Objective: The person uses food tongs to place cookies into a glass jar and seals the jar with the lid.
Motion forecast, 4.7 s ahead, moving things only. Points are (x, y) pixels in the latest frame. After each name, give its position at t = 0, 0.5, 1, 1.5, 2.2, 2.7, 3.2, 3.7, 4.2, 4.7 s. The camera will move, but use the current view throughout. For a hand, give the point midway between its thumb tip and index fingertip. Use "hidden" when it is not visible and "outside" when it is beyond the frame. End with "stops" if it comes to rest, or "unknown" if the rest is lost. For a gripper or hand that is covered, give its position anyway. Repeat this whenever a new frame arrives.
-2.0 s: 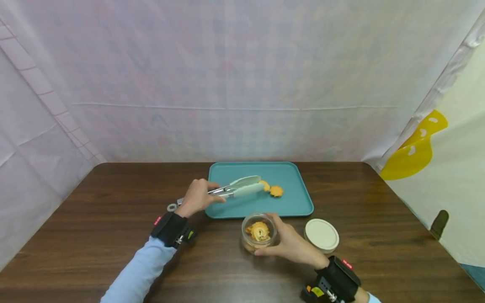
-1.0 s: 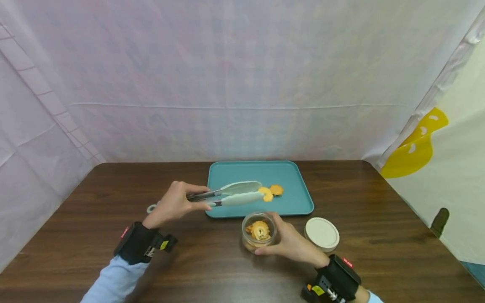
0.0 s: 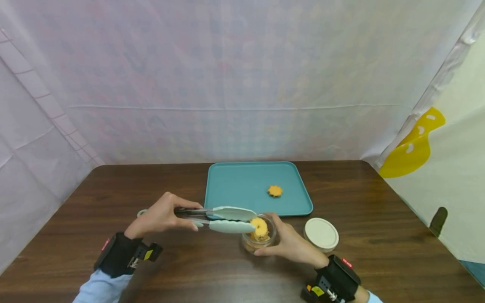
metal tongs with mint green tips: (202, 216) (202, 218) (202, 218) (210, 204) (226, 195) (236, 195) (240, 197) (240, 195) (240, 196) (234, 196)
left hand: (199, 220) (200, 220) (200, 219) (210, 205) (229, 196) (236, 196) (241, 198) (243, 198) (243, 198) (238, 196)

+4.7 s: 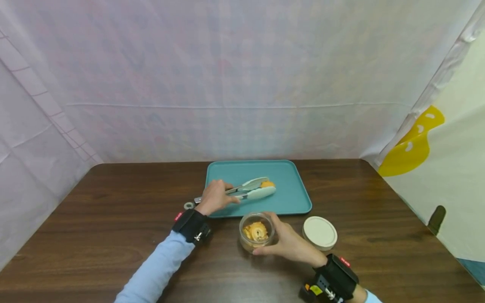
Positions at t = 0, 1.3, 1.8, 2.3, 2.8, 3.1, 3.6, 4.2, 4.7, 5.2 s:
metal tongs with mint green tips: (233, 194) (209, 204) (210, 211) (213, 214) (212, 216) (212, 217) (208, 212) (169, 199) (140, 204) (138, 209)
flower-shaped golden cookie: (268, 185) (256, 201) (258, 213) (261, 221) (261, 224) (257, 232) stops
left hand: (236, 195) (208, 205) (209, 211) (212, 216) (212, 217) (212, 217) (209, 212) (173, 198) (144, 202) (140, 210)

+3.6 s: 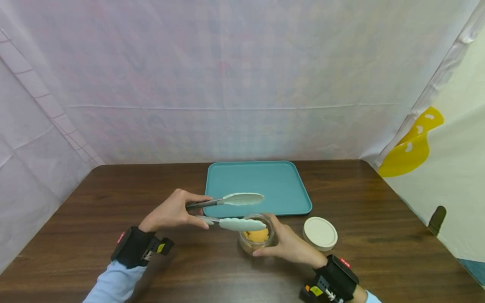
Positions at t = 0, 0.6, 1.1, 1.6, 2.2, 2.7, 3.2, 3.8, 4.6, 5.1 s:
metal tongs with mint green tips: (209, 212) (170, 200) (141, 205) (139, 210) (142, 215) stops
left hand: (210, 212) (174, 199) (145, 203) (141, 211) (144, 223) (146, 209) (210, 209) (248, 233) stops

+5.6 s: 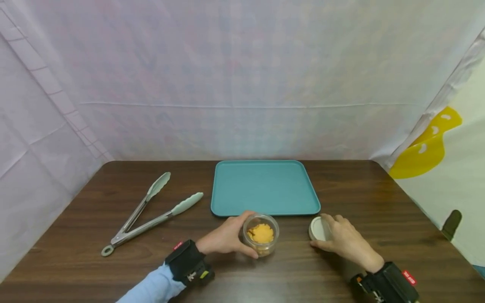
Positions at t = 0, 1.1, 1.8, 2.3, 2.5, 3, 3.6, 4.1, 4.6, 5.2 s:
white round jar lid: (327, 231) (271, 222) (262, 229) stops
right hand: (313, 228) (261, 223) (250, 231) (250, 229) (249, 229) (250, 226) (252, 229) stops

